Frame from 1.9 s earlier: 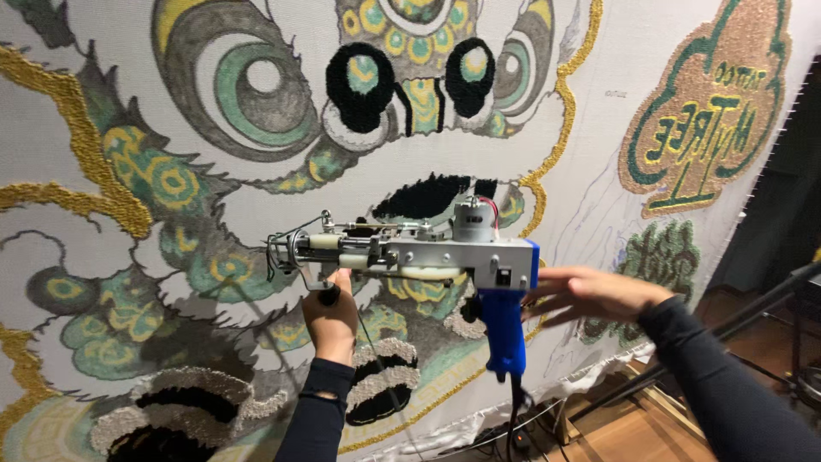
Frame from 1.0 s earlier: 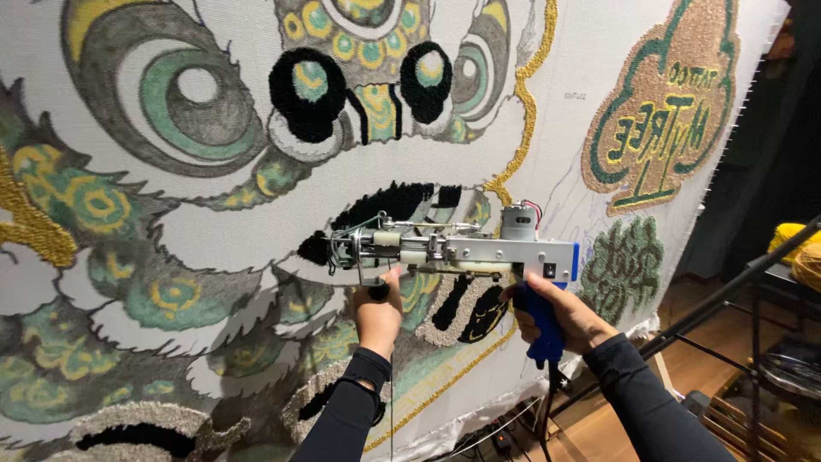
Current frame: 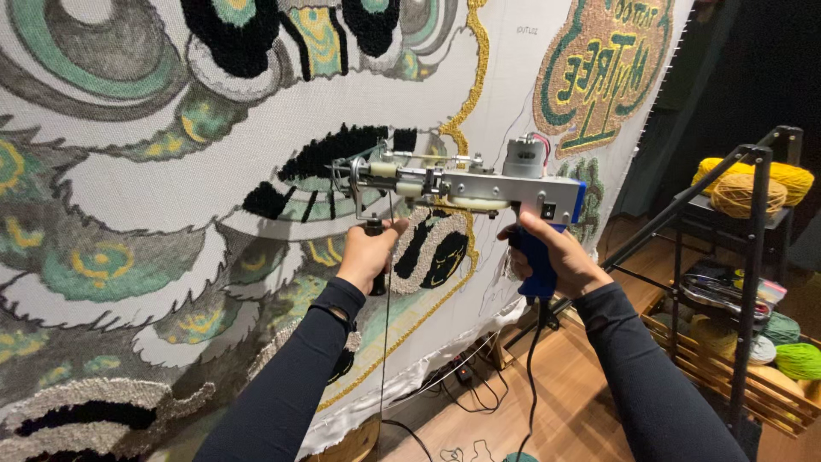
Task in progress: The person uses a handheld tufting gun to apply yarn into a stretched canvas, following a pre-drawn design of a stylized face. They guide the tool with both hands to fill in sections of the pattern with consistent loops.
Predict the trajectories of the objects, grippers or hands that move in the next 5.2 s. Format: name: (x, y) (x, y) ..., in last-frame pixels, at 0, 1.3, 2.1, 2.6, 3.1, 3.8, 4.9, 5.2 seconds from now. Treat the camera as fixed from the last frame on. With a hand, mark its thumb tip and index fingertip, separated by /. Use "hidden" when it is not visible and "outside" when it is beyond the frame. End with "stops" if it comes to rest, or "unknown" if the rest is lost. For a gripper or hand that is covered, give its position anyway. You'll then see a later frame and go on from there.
silver tufting gun with blue handle: (488, 190) (431, 250) (409, 256) (408, 256) (405, 254) (400, 254) (353, 249) (351, 252)
left hand: (399, 225)/(396, 231) (349, 293)/(355, 300) (326, 290)/(337, 297) (329, 297)/(333, 304) (324, 297)/(329, 304) (323, 287)/(329, 297) (289, 262)/(289, 278) (285, 261)/(285, 277)
right hand: (527, 217)/(503, 240) (471, 277)/(460, 297) (443, 286)/(434, 305) (440, 289)/(433, 307) (437, 288)/(431, 306) (433, 286)/(429, 304) (340, 288)/(351, 299) (335, 293)/(342, 308)

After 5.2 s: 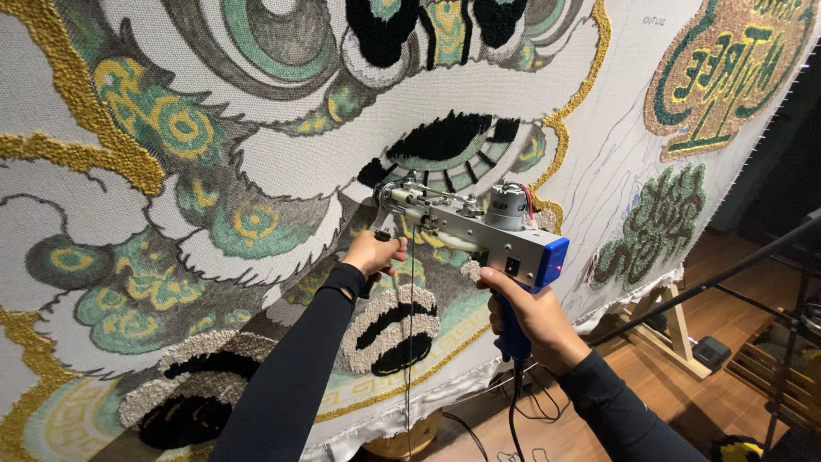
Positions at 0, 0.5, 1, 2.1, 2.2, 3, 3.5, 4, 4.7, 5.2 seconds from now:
silver tufting gun with blue handle: (482, 236) (483, 236) (484, 236) (483, 232) (484, 232) (487, 230) (496, 230) (538, 249) (572, 248) (540, 250)
left hand: (405, 238)/(402, 254) (403, 237)/(396, 247) (403, 239)/(401, 253) (404, 238)/(404, 251) (404, 237)/(405, 249) (403, 237)/(405, 249) (421, 241)/(420, 239) (457, 260)/(455, 268) (477, 263)/(480, 266) (456, 273)/(460, 280)
right hand: (486, 273)/(486, 289) (486, 274)/(487, 288) (486, 272)/(488, 289) (507, 257)/(484, 287) (508, 256)/(484, 285) (515, 256)/(486, 286) (534, 255)/(495, 279) (603, 277)/(542, 291) (643, 282)/(569, 297) (604, 279)/(544, 296)

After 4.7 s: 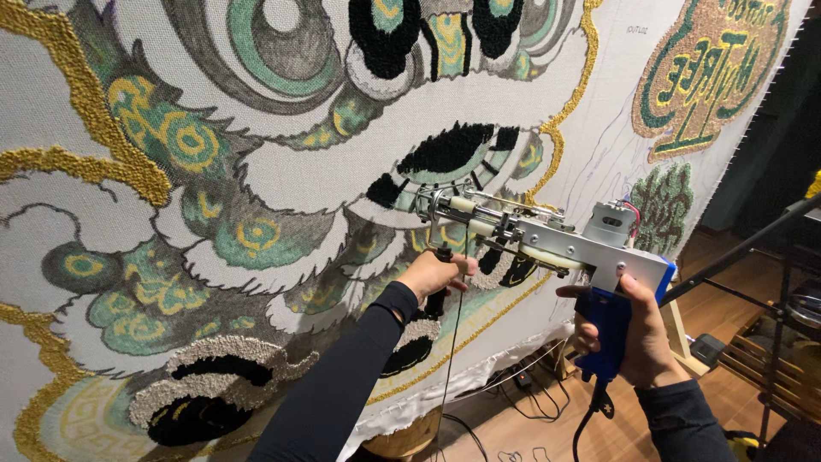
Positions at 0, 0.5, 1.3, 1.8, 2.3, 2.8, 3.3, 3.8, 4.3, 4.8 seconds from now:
silver tufting gun with blue handle: (561, 246) (531, 249) (514, 242) (481, 233) (481, 230) (483, 229) (485, 227) (487, 227) (537, 243) (544, 245)
left hand: (471, 262)/(474, 266) (451, 273)/(455, 280) (439, 259)/(438, 268) (413, 242)/(413, 251) (410, 234)/(410, 246) (410, 234)/(409, 246) (411, 234)/(411, 242) (416, 237)/(414, 238) (455, 253)/(459, 259) (461, 259)/(465, 261)
right hand: (626, 276)/(558, 292) (590, 274)/(534, 292) (557, 264)/(512, 284) (506, 254)/(477, 281) (504, 253)/(478, 284) (506, 250)/(481, 282) (510, 250)/(479, 282) (515, 248)/(480, 279) (592, 269)/(539, 289) (603, 273)/(545, 294)

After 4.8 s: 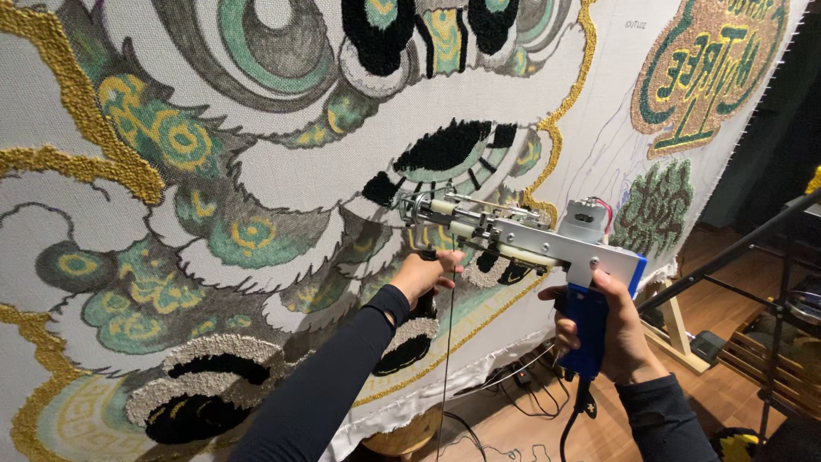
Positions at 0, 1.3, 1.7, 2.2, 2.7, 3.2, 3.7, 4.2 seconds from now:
silver tufting gun with blue handle: (541, 244) (520, 245) (518, 244) (520, 247) (528, 250) (533, 248) (521, 243) (513, 237)
left hand: (457, 258)/(462, 260) (444, 267)/(444, 272) (444, 263)/(443, 267) (443, 264)/(442, 268) (450, 268)/(449, 272) (452, 270)/(452, 275) (443, 267)/(445, 271) (439, 261)/(436, 265)
right hand: (601, 273)/(542, 294) (570, 270)/(521, 295) (568, 270)/(520, 294) (568, 273)/(519, 295) (582, 278)/(530, 298) (587, 276)/(535, 299) (573, 267)/(525, 293) (560, 259)/(517, 289)

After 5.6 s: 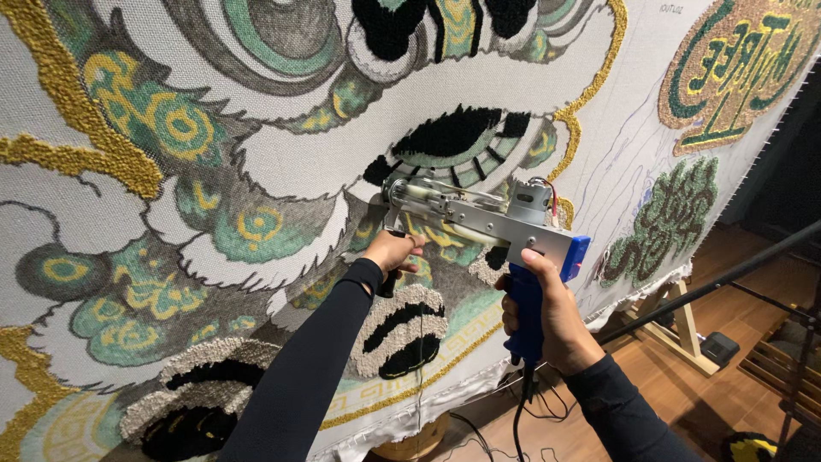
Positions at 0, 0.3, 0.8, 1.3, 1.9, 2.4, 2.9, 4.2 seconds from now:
silver tufting gun with blue handle: (500, 228) (502, 227) (504, 227) (505, 225) (505, 224) (508, 225) (512, 224) (580, 248)
left hand: (421, 236)/(419, 244) (422, 236)/(419, 244) (424, 233)/(422, 240) (423, 233)/(421, 238) (424, 233)/(422, 239) (424, 232)/(423, 238) (427, 231)/(427, 233) (481, 262)/(487, 264)
right hand: (530, 254)/(500, 286) (531, 251)/(502, 287) (534, 249)/(506, 285) (535, 249)/(505, 284) (536, 247)/(506, 282) (538, 246)/(510, 280) (544, 247)/(502, 276) (657, 282)/(584, 307)

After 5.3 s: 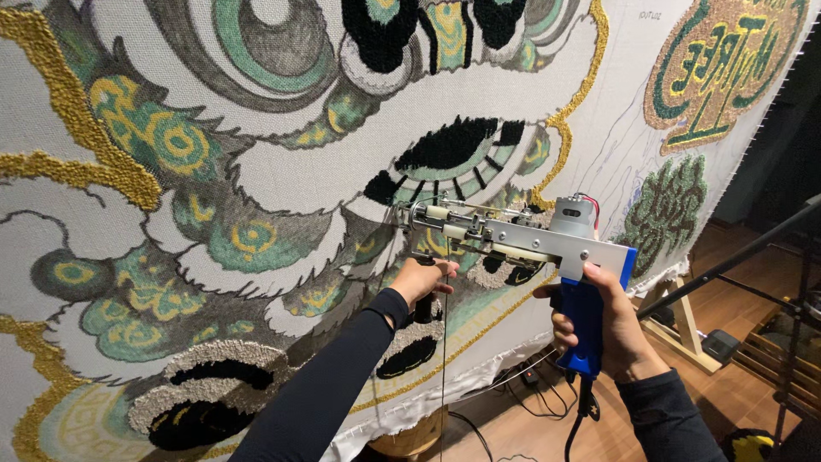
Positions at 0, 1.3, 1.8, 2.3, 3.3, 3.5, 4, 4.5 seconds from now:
silver tufting gun with blue handle: (536, 241) (497, 232) (499, 230) (499, 226) (495, 221) (496, 220) (497, 221) (510, 224)
left hand: (452, 265)/(455, 271) (423, 247)/(425, 251) (419, 238)/(422, 241) (420, 234)/(423, 243) (417, 231)/(418, 233) (417, 230)/(418, 232) (417, 229)/(419, 230) (435, 237)/(431, 227)
right hand: (591, 265)/(538, 295) (524, 255)/(498, 287) (526, 253)/(497, 285) (527, 249)/(498, 282) (523, 243)/(497, 279) (524, 241)/(498, 277) (525, 243)/(496, 278) (552, 248)/(506, 274)

